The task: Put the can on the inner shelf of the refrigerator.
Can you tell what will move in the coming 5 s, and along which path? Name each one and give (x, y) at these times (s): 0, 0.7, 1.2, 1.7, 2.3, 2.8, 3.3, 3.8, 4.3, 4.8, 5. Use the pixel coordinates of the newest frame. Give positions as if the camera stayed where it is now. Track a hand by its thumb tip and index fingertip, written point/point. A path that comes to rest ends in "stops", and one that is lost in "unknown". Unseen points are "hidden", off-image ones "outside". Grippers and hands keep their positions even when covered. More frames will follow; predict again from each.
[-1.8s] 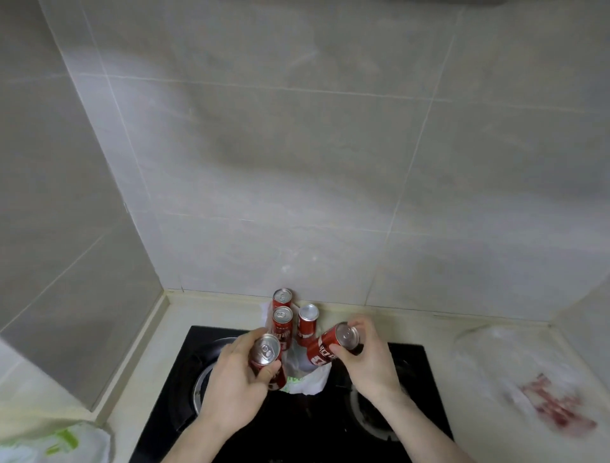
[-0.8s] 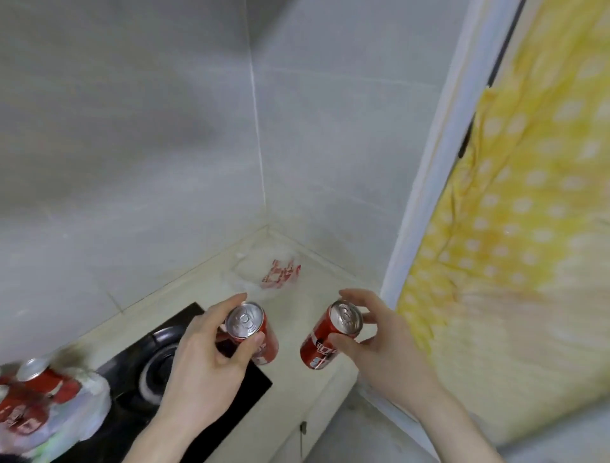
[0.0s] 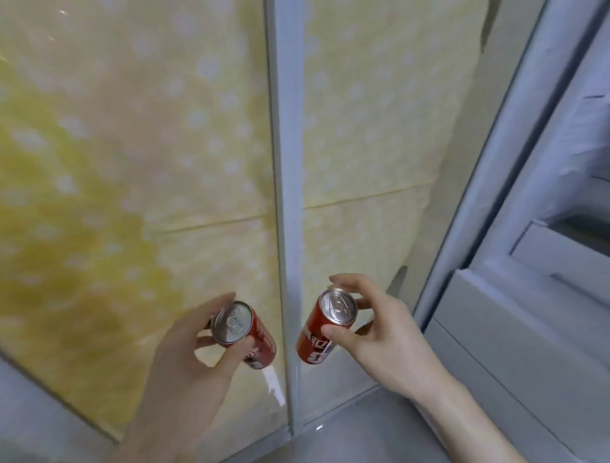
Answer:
red cola can: (244, 335) (436, 236) (560, 191) outside outside outside outside outside outside outside outside
red cola can: (325, 327) (515, 243) outside outside outside outside outside outside outside outside outside
left hand: (250, 345)/(239, 298) (437, 237)/(447, 201) (573, 183)/(566, 153) outside outside outside outside outside outside outside outside
right hand: (327, 329)/(333, 281) (524, 250)/(556, 216) outside outside outside outside outside outside outside outside outside

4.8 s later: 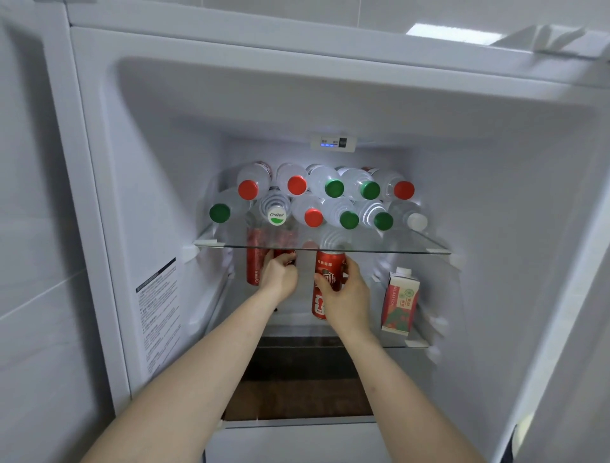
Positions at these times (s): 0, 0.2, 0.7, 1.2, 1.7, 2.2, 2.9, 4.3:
red cola can: (328, 282) (323, 274) (311, 261) (309, 262) (312, 263) (312, 263) hidden hidden
left hand: (291, 265)/(297, 255) (284, 268)/(289, 254) (271, 295)/(274, 279) (270, 298)/(273, 281) (271, 323)/(275, 295) outside unknown
right hand: (315, 273)/(338, 255) (312, 281)/(328, 255) (298, 281)/(316, 269) (304, 282)/(314, 271) (309, 331)/(314, 303) outside unknown

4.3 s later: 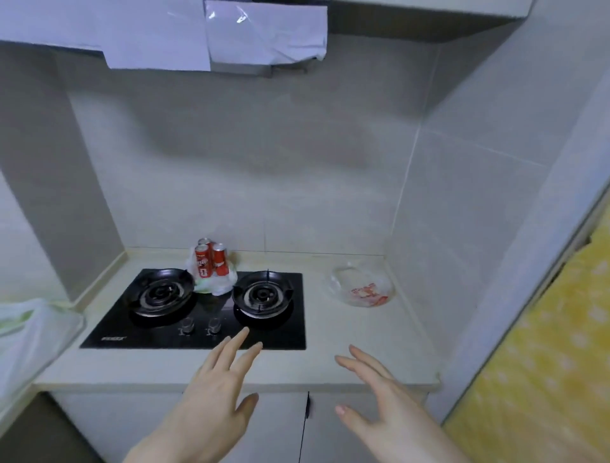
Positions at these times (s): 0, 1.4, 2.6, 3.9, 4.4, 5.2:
red cola can: (203, 262) (203, 262) (204, 255) hidden (200, 259) (187, 239)
red cola can: (220, 260) (220, 260) (220, 260) (218, 264) (216, 264) (230, 252)
left hand: (259, 383)/(259, 330) (179, 273)/(180, 253) (192, 257)/(202, 242) (191, 251)/(199, 238) (195, 254)/(196, 247) (185, 231)/(184, 218)
right hand: (333, 406)/(333, 361) (215, 264)/(218, 248) (212, 251)/(219, 241) (217, 256)/(218, 245) (209, 258)/(212, 247) (215, 245)/(224, 227)

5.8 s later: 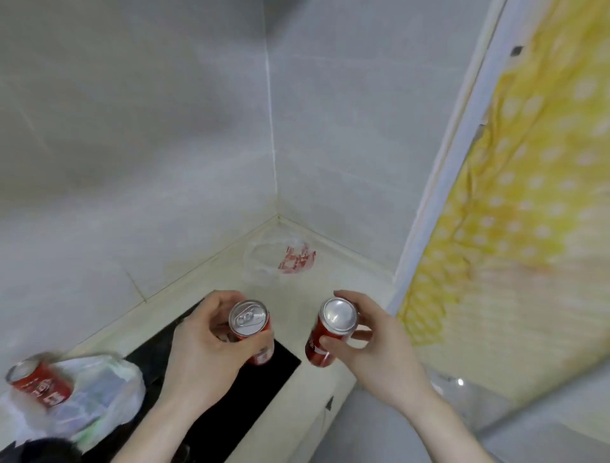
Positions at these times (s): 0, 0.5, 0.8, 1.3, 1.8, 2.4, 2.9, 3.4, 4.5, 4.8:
red cola can: (252, 331) (559, 334) outside outside outside hidden hidden hidden hidden hidden
red cola can: (330, 332) outside outside outside hidden hidden hidden hidden hidden hidden
left hand: (270, 344)/(249, 309) (549, 354)/(534, 311) outside outside outside unknown
right hand: (323, 345)/(333, 297) outside outside outside unknown

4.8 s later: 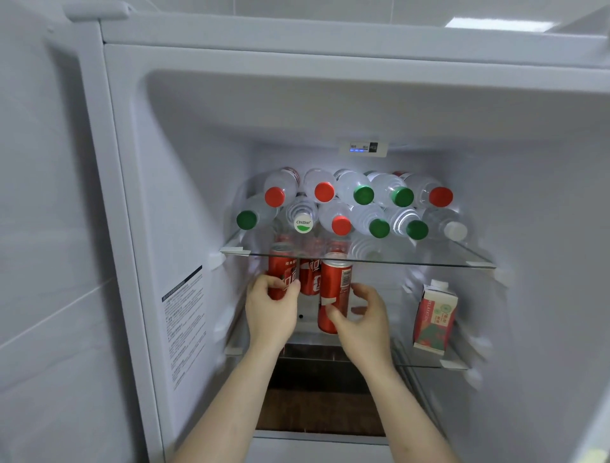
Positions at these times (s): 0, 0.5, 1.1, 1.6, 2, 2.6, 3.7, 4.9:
red cola can: (335, 293) (315, 280) (307, 274) (307, 273) (313, 276) (318, 278) (314, 276) hidden
left hand: (297, 278)/(286, 284) (279, 277)/(287, 275) (279, 278)/(288, 269) (290, 281)/(262, 269) (282, 282)/(272, 279) (294, 284)/(277, 268) (284, 310)/(282, 293) unknown
right hand: (326, 301)/(351, 280) (311, 294)/(326, 275) (303, 289)/(314, 276) (297, 289)/(309, 276) (304, 297)/(316, 279) (310, 297)/(320, 280) (315, 319)/(324, 287) unknown

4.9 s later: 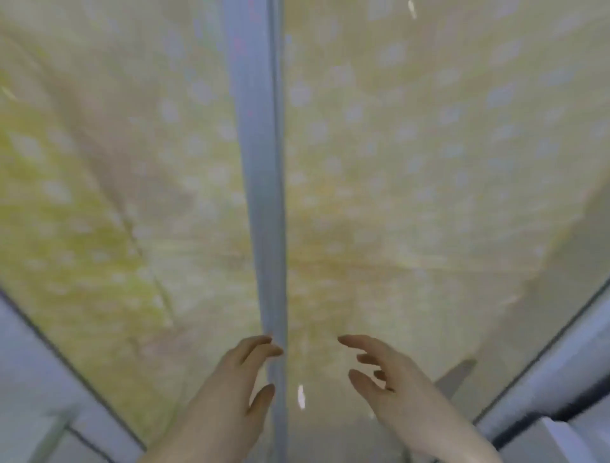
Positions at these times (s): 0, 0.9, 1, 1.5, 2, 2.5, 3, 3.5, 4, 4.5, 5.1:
right hand: (350, 365)/(336, 334) outside outside unknown

